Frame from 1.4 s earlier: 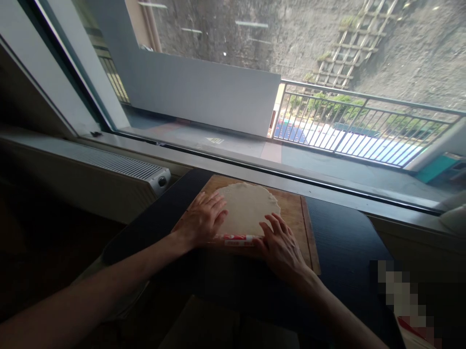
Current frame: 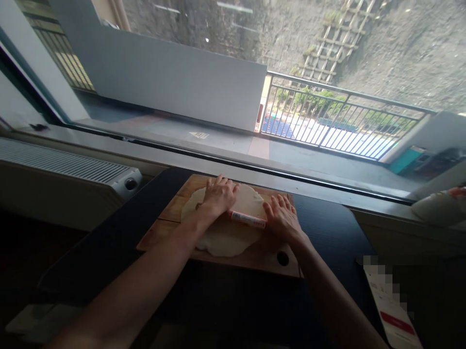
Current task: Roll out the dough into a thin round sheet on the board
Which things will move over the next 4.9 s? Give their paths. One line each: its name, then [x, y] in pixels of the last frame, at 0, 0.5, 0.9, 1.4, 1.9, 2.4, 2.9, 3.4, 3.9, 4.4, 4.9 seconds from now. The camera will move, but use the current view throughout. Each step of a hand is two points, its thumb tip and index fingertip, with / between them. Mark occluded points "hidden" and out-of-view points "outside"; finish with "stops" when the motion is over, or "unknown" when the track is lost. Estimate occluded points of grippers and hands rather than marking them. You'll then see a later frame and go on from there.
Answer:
wooden rolling pin with red and white label: [245, 219] [246, 211] [244, 215] [243, 213] [241, 210] [239, 205] [234, 195] [290, 203] [294, 197] [302, 205] [299, 210]
round sheet of pale dough: [224, 220] [224, 220] [224, 220] [224, 220] [224, 220] [224, 220] [224, 220] [223, 217] [232, 211] [235, 210] [232, 218]
left hand: [240, 190]/[236, 189] [244, 185]/[240, 178] [239, 201]/[239, 185] [237, 210]/[240, 191] [233, 204]/[234, 188] [230, 188]/[228, 181] [208, 177]/[209, 174] [231, 188]/[225, 183] [246, 181]/[248, 179] [259, 243]/[257, 231] [244, 245]/[247, 244]
right hand: [265, 210]/[272, 201] [268, 200]/[271, 195] [262, 213]/[266, 200] [261, 213]/[265, 199] [258, 213]/[261, 199] [254, 208]/[256, 195] [262, 207]/[264, 205] [310, 224]/[308, 222] [313, 222]/[309, 220] [321, 230]/[318, 226] [321, 238]/[317, 234]

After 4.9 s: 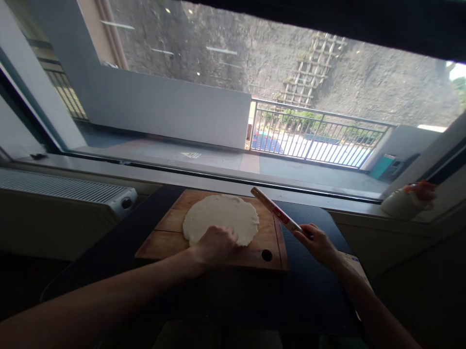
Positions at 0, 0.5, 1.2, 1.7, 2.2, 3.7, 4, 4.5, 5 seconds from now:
wooden rolling pin with red and white label: [279, 212] [269, 224] [268, 230] [269, 234] [269, 233] [241, 225] [252, 214] [250, 213] [249, 209]
left hand: [232, 244]/[235, 245] [213, 204]/[207, 203] [217, 238]/[217, 238] [210, 245]/[219, 242] [213, 238]/[219, 236] [234, 220]/[237, 206] [243, 197]/[241, 190] [245, 194]/[241, 187] [242, 191]/[238, 185]
right hand: [297, 233]/[296, 231] [289, 241]/[290, 239] [290, 248]/[290, 244] [292, 253]/[291, 249] [292, 254]/[292, 250] [258, 233]/[260, 217] [265, 202]/[269, 197] [262, 203]/[266, 199] [260, 200]/[264, 197]

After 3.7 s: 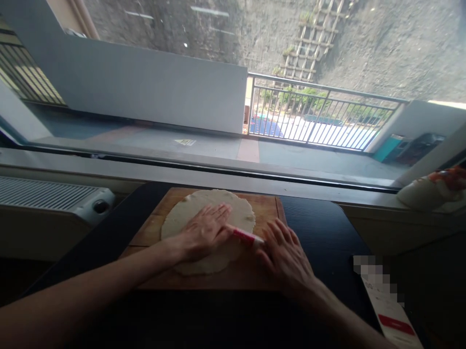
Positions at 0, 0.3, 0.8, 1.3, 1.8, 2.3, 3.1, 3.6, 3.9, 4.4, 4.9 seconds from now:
wooden rolling pin with red and white label: [240, 234] [253, 215] [251, 214] [249, 209] [245, 203] [242, 203] [241, 201] [282, 205] [287, 215] [267, 235] [256, 239]
round sheet of pale dough: [208, 231] [208, 231] [208, 231] [208, 231] [208, 231] [208, 231] [204, 223] [210, 227] [219, 249] [220, 250] [208, 231]
left hand: [230, 228]/[234, 208] [242, 195]/[238, 185] [243, 192]/[239, 182] [240, 188]/[235, 179] [237, 183]/[231, 174] [235, 182]/[231, 173] [251, 236]/[242, 228] [253, 225]/[252, 225] [258, 277]/[257, 275] [197, 224]/[191, 226] [197, 194]/[194, 183]
right hand: [262, 244]/[263, 222] [268, 201]/[273, 193] [265, 203]/[269, 196] [262, 199]/[266, 193] [260, 190]/[264, 183] [252, 198]/[253, 188] [261, 218]/[261, 215] [298, 233]/[298, 228] [308, 244]/[303, 234] [292, 261]/[289, 253] [284, 261]/[278, 248]

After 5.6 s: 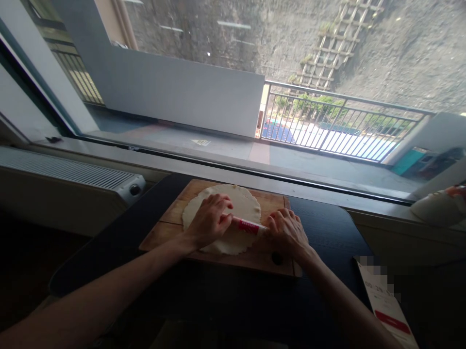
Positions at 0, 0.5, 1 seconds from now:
wooden rolling pin with red and white label: [241, 224] [235, 229] [247, 211]
left hand: [233, 214]/[235, 207] [209, 255]/[223, 249] [239, 192]/[236, 190]
right hand: [271, 215]/[271, 216] [270, 229]/[271, 234] [271, 192]/[272, 194]

